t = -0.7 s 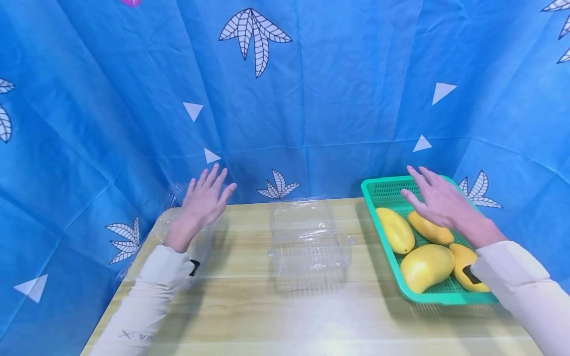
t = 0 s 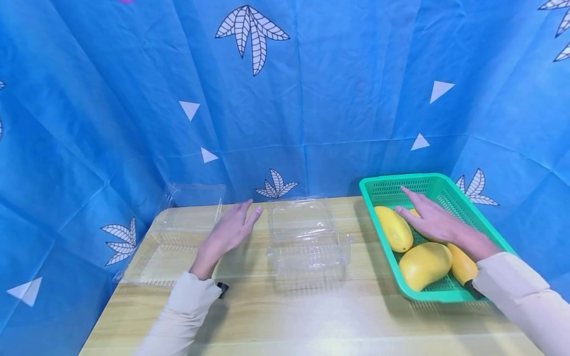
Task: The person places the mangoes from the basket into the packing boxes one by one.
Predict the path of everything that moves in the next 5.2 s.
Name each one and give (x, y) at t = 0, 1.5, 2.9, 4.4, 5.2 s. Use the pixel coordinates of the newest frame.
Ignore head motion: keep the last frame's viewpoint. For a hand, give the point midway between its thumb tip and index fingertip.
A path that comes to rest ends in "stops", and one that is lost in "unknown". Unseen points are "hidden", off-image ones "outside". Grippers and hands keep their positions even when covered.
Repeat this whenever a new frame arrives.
large yellow mango: (394, 228) (393, 227) (392, 224) (403, 201) (411, 194)
left hand: (253, 204) (270, 253) (270, 248) stops
right hand: (397, 196) (386, 215) (383, 214) (406, 192) (416, 185)

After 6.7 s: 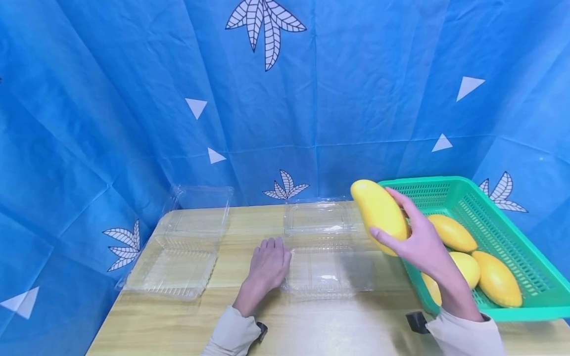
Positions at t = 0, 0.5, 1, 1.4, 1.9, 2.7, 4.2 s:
large yellow mango: (379, 216) (359, 223) (343, 236) (333, 247) (326, 259) (322, 266) (321, 274)
right hand: (377, 209) (356, 222) (342, 238) (334, 248) (329, 259) (323, 265) (324, 266)

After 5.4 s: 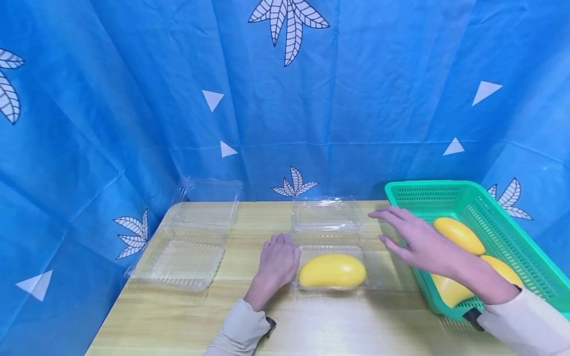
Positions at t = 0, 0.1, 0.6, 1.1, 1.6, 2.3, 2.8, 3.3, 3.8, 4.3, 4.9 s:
small orange-yellow mango: (460, 236) (460, 236) (460, 236) (460, 236) (460, 236) (458, 237) (458, 237) (458, 237) (460, 231) (464, 229) (462, 223)
right hand: (372, 227) (377, 225) (403, 215) (422, 205) (432, 207) (438, 227) (439, 230) (439, 231) (441, 223) (443, 222) (443, 218)

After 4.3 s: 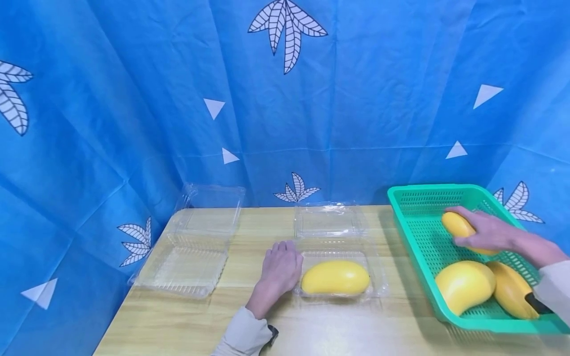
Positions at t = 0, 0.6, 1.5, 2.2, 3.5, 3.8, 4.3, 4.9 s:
small orange-yellow mango: (468, 233) (465, 227) (453, 228) (432, 223) (376, 224) (363, 222) (355, 223) (345, 228)
right hand: (447, 226) (447, 222) (438, 206) (418, 203) (365, 210) (354, 213) (347, 219) (337, 225)

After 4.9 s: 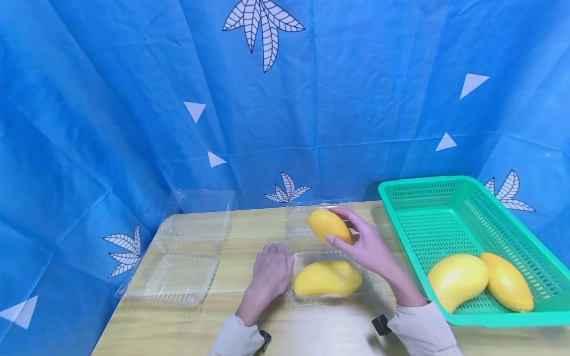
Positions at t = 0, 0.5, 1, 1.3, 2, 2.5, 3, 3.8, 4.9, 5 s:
small orange-yellow mango: (330, 228) (325, 234) (321, 239) (318, 242) (314, 247) (313, 250) (312, 251) (312, 254) (301, 253) (301, 253)
right hand: (325, 224) (319, 232) (314, 238) (313, 241) (309, 247) (308, 249) (307, 251) (306, 253) (326, 215) (332, 212)

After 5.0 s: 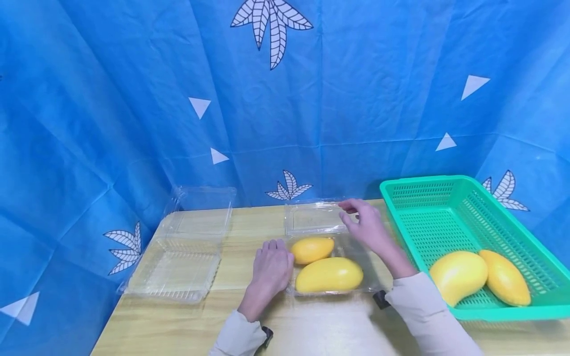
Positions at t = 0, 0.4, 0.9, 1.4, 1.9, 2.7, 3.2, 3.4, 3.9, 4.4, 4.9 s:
clear plastic clamshell box: (324, 249) (322, 249) (320, 247) (319, 248) (319, 248) (320, 244) (318, 238) (318, 235) (316, 230) (313, 225) (313, 225)
left hand: (282, 256) (281, 256) (278, 255) (278, 255) (277, 255) (279, 255) (277, 253) (277, 252) (276, 246) (274, 239) (273, 230)
right hand: (336, 210) (346, 206) (347, 209) (345, 213) (341, 219) (343, 211) (343, 205) (343, 204) (343, 196) stops

